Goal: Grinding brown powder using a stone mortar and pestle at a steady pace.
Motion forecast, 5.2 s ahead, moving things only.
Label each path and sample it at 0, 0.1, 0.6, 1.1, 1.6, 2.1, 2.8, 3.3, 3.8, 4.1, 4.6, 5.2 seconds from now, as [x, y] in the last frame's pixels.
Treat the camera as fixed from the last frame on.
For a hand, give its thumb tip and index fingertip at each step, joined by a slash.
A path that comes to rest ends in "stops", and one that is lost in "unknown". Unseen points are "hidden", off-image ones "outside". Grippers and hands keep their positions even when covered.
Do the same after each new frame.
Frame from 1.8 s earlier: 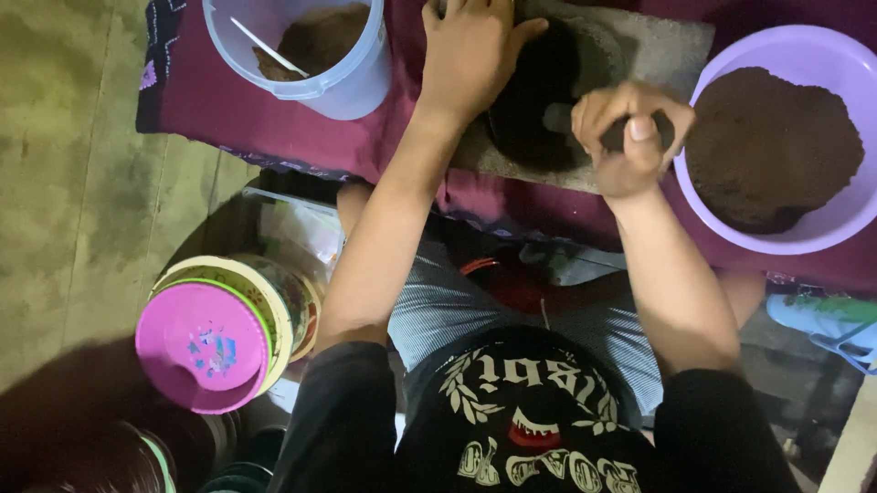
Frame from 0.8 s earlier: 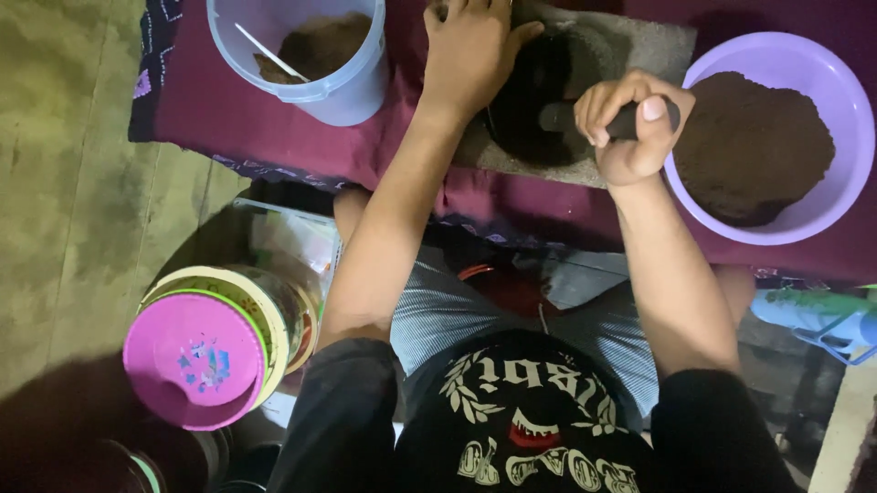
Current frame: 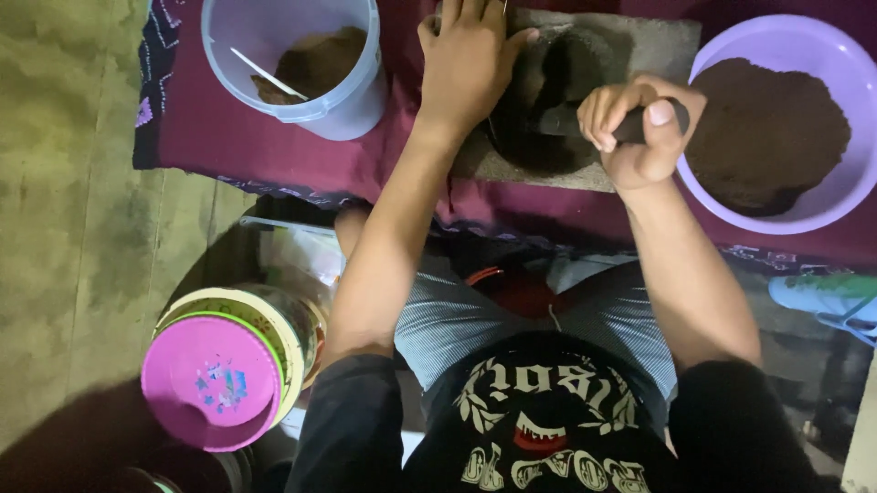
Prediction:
dark stone pestle: [595, 120] [596, 112] [614, 46] [637, 18] [623, 77] [583, 90] [587, 116] [608, 153] [588, 127] [614, 161] [582, 149] [577, 148]
left hand: [532, 35]/[503, 1] [531, 39]/[503, 2] [538, 28]/[499, 16] [536, 24]/[499, 16] [530, 33]/[493, 10] [530, 32]/outside [525, 35]/[497, 0] [524, 36]/[489, 7] [526, 40]/[493, 8] [524, 55]/[490, 30] [525, 56]/[488, 50] [532, 57]/[495, 47]
right hand: [647, 102]/[606, 127] [660, 98]/[612, 127] [714, 16]/[649, 77] outside/[666, 49] [702, 72]/[644, 105] [638, 46]/[596, 84] [624, 97]/[586, 121] [693, 186]/[636, 182] [666, 141]/[614, 153] [728, 264]/[657, 232] [680, 188]/[626, 190] [675, 191]/[616, 189]

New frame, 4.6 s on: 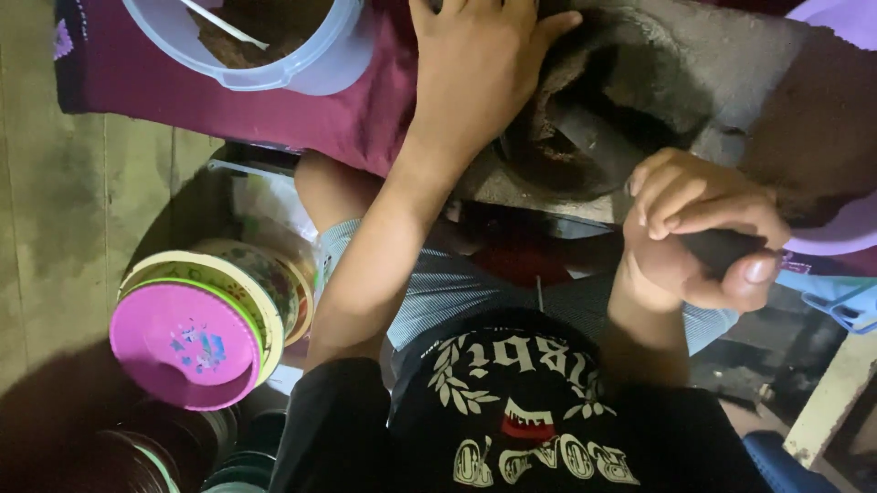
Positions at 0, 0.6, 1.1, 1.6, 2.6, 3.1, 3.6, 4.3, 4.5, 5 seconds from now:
dark stone pestle: [630, 173] [627, 174] [645, 228] [620, 175] [656, 219] [643, 143] [636, 168] [643, 195] [629, 172] [653, 205]
left hand: [570, 16]/[519, 3] [579, 20]/[529, 1] [565, 33]/[517, 32] [574, 12]/[524, 15] [572, 24]/outside [574, 19]/outside [585, 21]/[526, 4] [579, 19]/outside stops
right hand: [758, 257]/[678, 234] [755, 268]/[669, 238] [725, 366]/[721, 345] [736, 259]/[658, 240] [701, 363]/[704, 333] [770, 188]/[688, 181] [749, 292]/[747, 246] [755, 374]/[663, 301] [727, 271]/[657, 239] [730, 391]/[704, 334]

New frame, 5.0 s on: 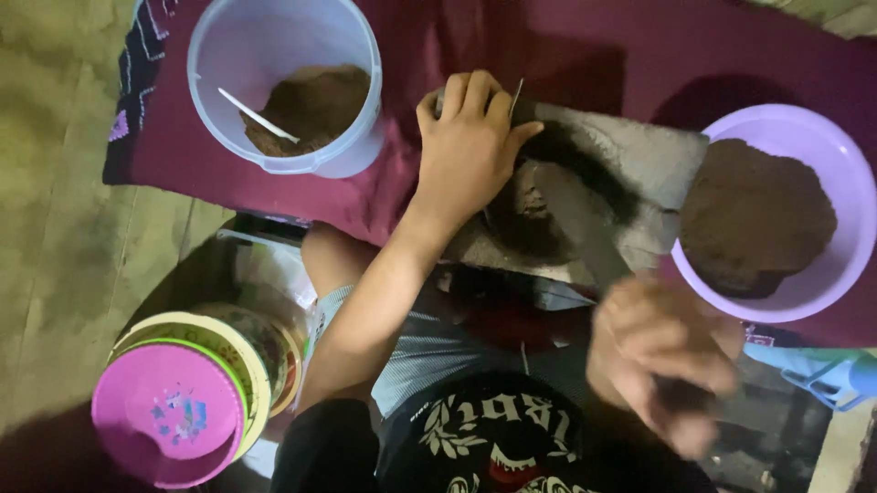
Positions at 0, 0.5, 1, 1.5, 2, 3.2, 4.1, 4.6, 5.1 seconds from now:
dark stone pestle: [606, 263] [584, 269] [560, 238] [598, 290] [577, 257] [583, 235] [574, 247] [631, 328] [593, 262]
left hand: [538, 125]/[497, 112] [536, 125]/[494, 108] [537, 123]/[495, 107] [540, 126]/[496, 111] [538, 127]/[492, 113] [536, 122]/[497, 110] [532, 129]/[496, 111] [532, 131]/[492, 121] [531, 133]/[493, 134]
right hand: [685, 420]/[656, 368] [658, 354]/[606, 327] [624, 298]/[579, 279] [735, 448]/[656, 392] [674, 317]/[617, 302] [640, 341]/[589, 295] [615, 294]/[574, 278] [634, 397]/[644, 387] [625, 315]/[583, 298]

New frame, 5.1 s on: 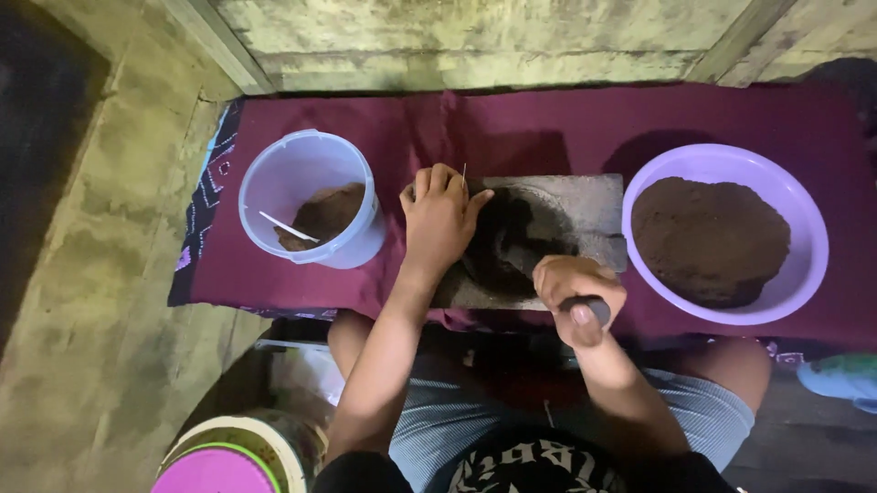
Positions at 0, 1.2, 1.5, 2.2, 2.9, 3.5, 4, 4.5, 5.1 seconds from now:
dark stone pestle: [545, 275] [529, 259] [528, 265] [531, 254] [529, 251] [566, 258] [552, 274] [537, 262] [541, 264]
right hand: [577, 309]/[550, 309] [596, 304]/[560, 300] [573, 300]/[542, 297] [578, 270]/[549, 275] [557, 274]/[535, 278] [594, 268]/[559, 279] [582, 310]/[549, 315] [537, 279]/[523, 289] [576, 322]/[544, 311]

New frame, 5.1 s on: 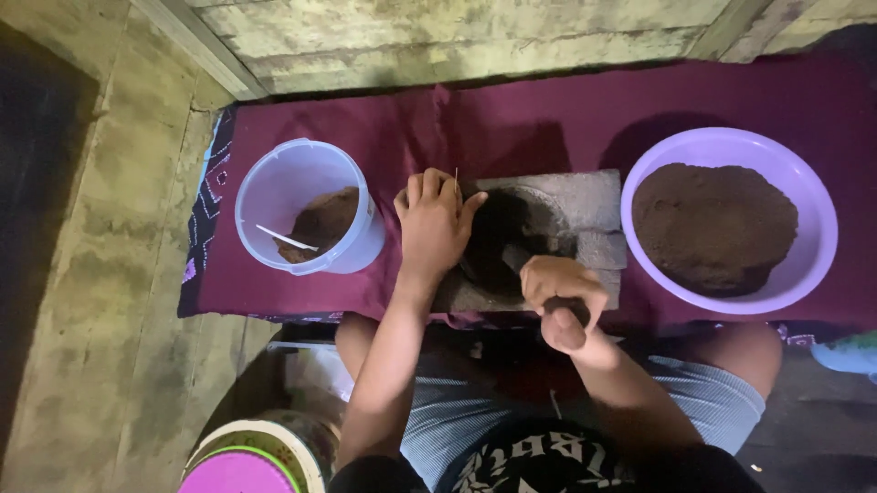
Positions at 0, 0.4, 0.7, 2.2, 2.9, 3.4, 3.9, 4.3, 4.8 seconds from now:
dark stone pestle: [536, 278] [550, 284] [559, 277] [582, 298] [561, 286] [535, 262] [535, 255] [555, 288] [538, 267]
left hand: [484, 198]/[456, 212] [484, 193]/[453, 205] [485, 193]/[455, 207] [484, 198]/[457, 203] [486, 197]/[458, 207] [487, 188]/[461, 194] stops
right hand: [572, 338]/[542, 324] [590, 337]/[561, 329] [605, 321]/[563, 317] [650, 418]/[596, 381] [609, 341]/[567, 333] [569, 289]/[544, 289] [577, 275]/[546, 276] [632, 342]/[568, 326] [581, 278]/[549, 281]

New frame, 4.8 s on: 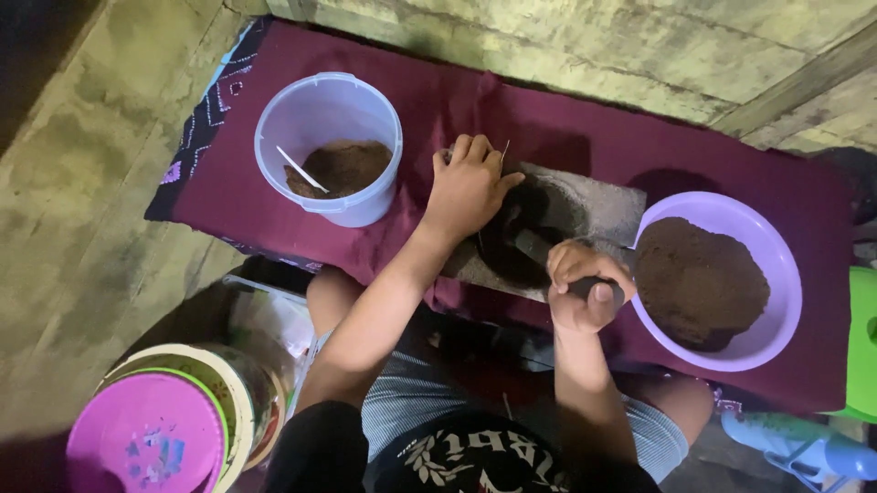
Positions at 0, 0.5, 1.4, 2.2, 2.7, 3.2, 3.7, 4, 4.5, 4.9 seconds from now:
dark stone pestle: [559, 264] [569, 270] [556, 258] [561, 258] [586, 290] [555, 260] [550, 265] [555, 264] [558, 263] [565, 239]
right hand: [601, 285]/[564, 281] [617, 333]/[574, 319] [589, 280]/[557, 273] [601, 279]/[566, 278] [646, 391]/[592, 343] [584, 269]/[557, 275] [590, 289]/[561, 291] [582, 283]/[555, 283] [578, 278]/[554, 279] [543, 236]/[557, 234]

